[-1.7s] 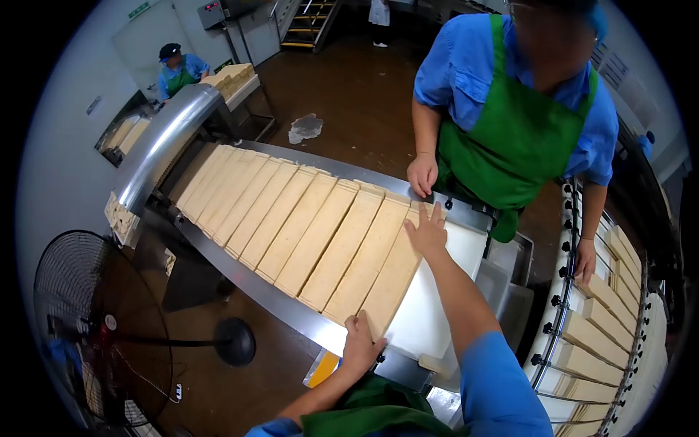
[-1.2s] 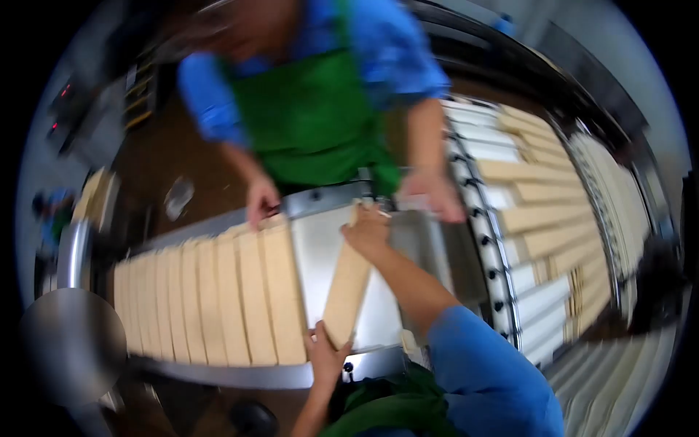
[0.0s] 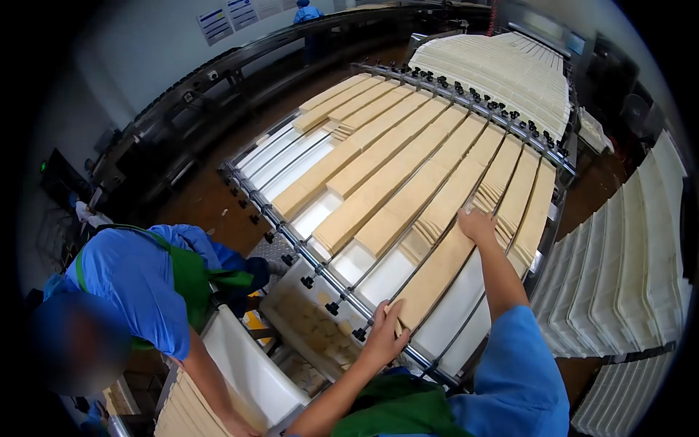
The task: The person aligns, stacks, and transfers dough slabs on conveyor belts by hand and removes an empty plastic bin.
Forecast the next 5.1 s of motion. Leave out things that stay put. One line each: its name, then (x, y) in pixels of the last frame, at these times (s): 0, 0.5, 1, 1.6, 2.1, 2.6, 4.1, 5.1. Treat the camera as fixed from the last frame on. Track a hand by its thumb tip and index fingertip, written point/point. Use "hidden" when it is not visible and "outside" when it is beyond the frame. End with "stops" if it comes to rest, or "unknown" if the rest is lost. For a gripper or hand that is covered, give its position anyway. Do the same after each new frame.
long beige dough slab stack: (434, 275) (450, 257) (449, 253) (468, 224) stops
long beige dough slab stack: (216, 409) (216, 409) (216, 409) (222, 396) (228, 386) (238, 386) (470, 278) hidden
left hand: (408, 331)/(399, 302) (424, 306)/(425, 278) (358, 331)/(349, 308) (252, 423)/(238, 432) (247, 426)/(233, 432) (256, 419)/(239, 425) (444, 338)/(445, 320) (307, 367)/(305, 359)
right hand: (463, 212)/(475, 215) (466, 206)/(482, 197) (446, 219)/(459, 205) (259, 384)/(247, 377) (204, 380)/(195, 362) (196, 375)/(194, 354) (486, 223)/(492, 222) (337, 313)/(334, 307)

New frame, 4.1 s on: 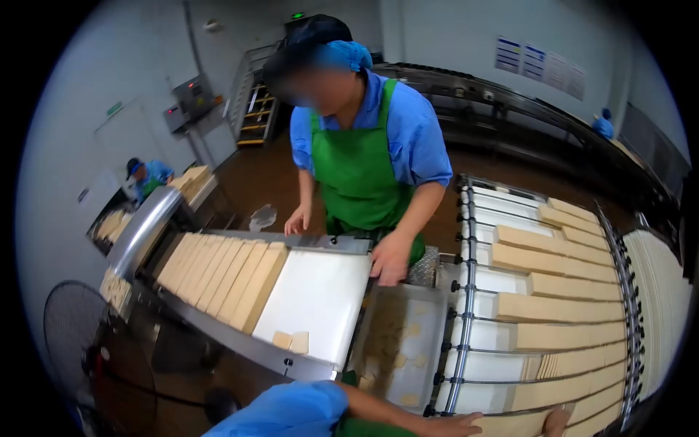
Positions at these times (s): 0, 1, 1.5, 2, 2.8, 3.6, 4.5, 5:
long beige dough slab stack: (513, 425) hidden hidden hidden (541, 423) stops
long beige dough slab stack: (242, 282) (242, 282) (250, 284) (255, 280) (297, 296) outside outside outside
left hand: outside/(478, 431) (380, 357)/(388, 352) (237, 319)/(223, 313) (245, 316)/(230, 305) (267, 322)/(258, 303) outside outside (441, 434)/(471, 428)
right hand: (558, 405)/(559, 409) (443, 353)/(446, 347) (296, 326)/(296, 321) (268, 279)/(274, 264) (307, 270)/(332, 262) outside outside (548, 434)/outside

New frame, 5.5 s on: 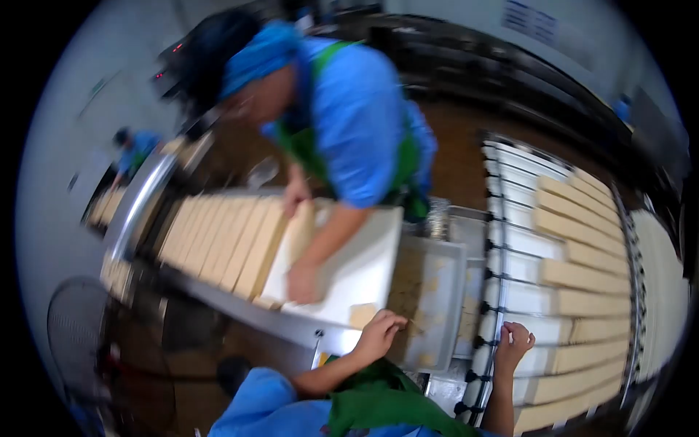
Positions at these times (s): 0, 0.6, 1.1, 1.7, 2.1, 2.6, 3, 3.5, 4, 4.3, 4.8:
long beige dough slab stack: (242, 246) (274, 251) (276, 250) (305, 255) (391, 262) (520, 328) (533, 329) (547, 330) (543, 330) (545, 327) (559, 329)
long beige dough slab stack: hidden (245, 247) (245, 247) (245, 247) (245, 247) (245, 247) (245, 247) (245, 247) (245, 247) (245, 247) (274, 248)
left hand: (395, 329)/(402, 321) (262, 295)/(242, 286) (266, 292)/(246, 280) (285, 293)/(273, 272) (349, 289)/(342, 261) (481, 343)/(498, 309) (499, 344)/(515, 315) (512, 338)/(529, 317) (473, 327)/(491, 309) (416, 321)/(424, 303) (242, 287)/(229, 283)
right hand: (506, 329)/(506, 327) (338, 285)/(337, 283) (279, 228)/(289, 209) (317, 219)/(340, 207) (422, 244)/(452, 249) (557, 320)/(559, 330) (571, 320)/(574, 328) (573, 319)/(585, 328) (577, 318)/(587, 333) (574, 313)/(584, 324) (384, 285)/(392, 262)

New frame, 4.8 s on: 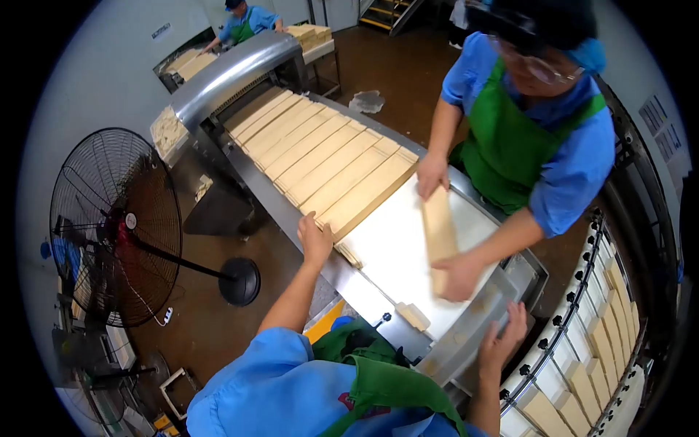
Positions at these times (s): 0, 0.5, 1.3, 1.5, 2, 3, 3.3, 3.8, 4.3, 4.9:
long beige dough slab stack: (371, 194) (377, 197) (384, 212) (417, 237) (492, 316) (509, 425) (516, 433) outside stops
left hand: (328, 226)/(314, 213) (340, 227)/(325, 210) (351, 237)/(341, 209) (373, 252)/(372, 221) (448, 310)/(465, 280) (489, 431)/(515, 416) (495, 433)/(521, 420) (490, 390)/(513, 376) (462, 367)/(476, 350) (436, 330)/(449, 318)
right hand: (494, 321)/(512, 305) (386, 222)/(394, 209) (408, 174)/(431, 169) (451, 203)/(479, 209) (533, 334)/(542, 354) outside outside (510, 423)/(515, 416) (509, 412)/(525, 410) (512, 412)/(525, 420)

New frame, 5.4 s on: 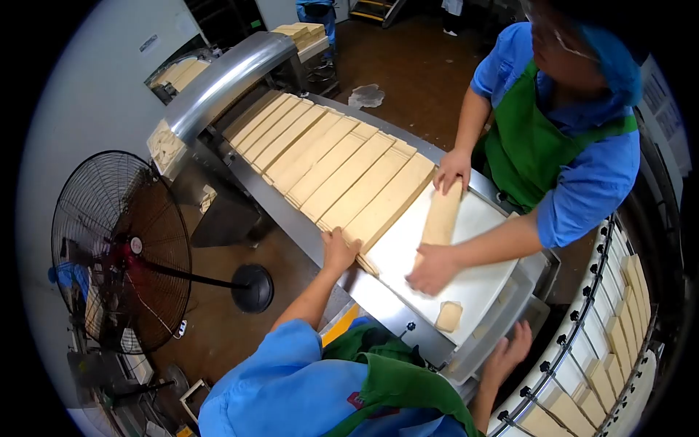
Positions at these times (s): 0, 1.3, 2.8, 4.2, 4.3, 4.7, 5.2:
long beige dough slab stack: (390, 204) (447, 249) (568, 372) (565, 372) (565, 372) (579, 387) (579, 387)
long beige dough slab stack: (346, 177) (346, 177) (346, 177) (346, 177) (346, 177) (346, 177) (403, 212)
small dough scrap: hidden hidden (564, 365) (515, 360) (507, 357) hidden hidden
left hand: (357, 244)/(339, 229) (406, 280)/(404, 247) (558, 373)/(573, 358) (507, 368)/(515, 353) (498, 365)/(507, 350) (481, 329)/(489, 320) (379, 263)/(361, 244)
right hand: (505, 337)/(522, 326) (475, 215)/(503, 217) (587, 390)/(583, 395) (592, 387)/(594, 393) (593, 388)/(594, 394) (568, 377)/(573, 372) (502, 321)/(508, 312)

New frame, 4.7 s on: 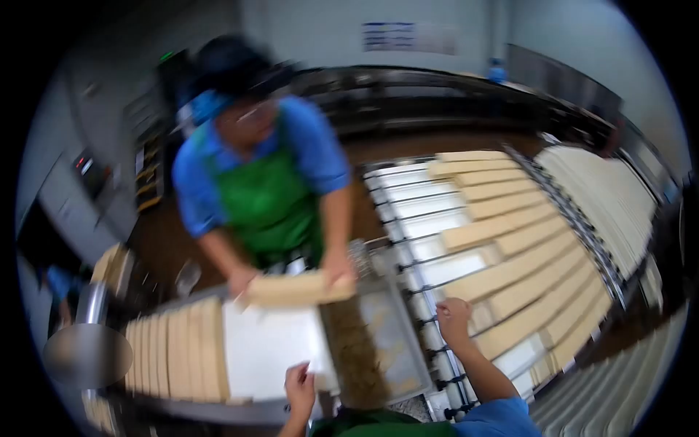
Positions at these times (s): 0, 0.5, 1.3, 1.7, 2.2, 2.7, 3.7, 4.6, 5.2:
long beige dough slab stack: (212, 350) (235, 351) (249, 359) (263, 353) (342, 322) (417, 274) (460, 266) (476, 255) (453, 269)
small dough scrap: hidden hidden hidden hidden hidden hidden (418, 277) (369, 337) hidden
left hand: (309, 375)/(306, 365) (233, 396)/(214, 394) (240, 389)/(217, 385) (249, 391)/(228, 378) (304, 360)/(286, 338) (385, 295)/(380, 270) (421, 284)/(417, 263) (361, 336)/(354, 320) (229, 396)/(206, 395)
right hand: (440, 309)/(439, 301) (317, 355)/(316, 346) (204, 324)/(210, 307) (237, 318)/(253, 299) (358, 297)/(388, 288) (463, 253)/(473, 258) (484, 249)/(493, 244) (424, 275)/(422, 271) (362, 322)/(364, 310)

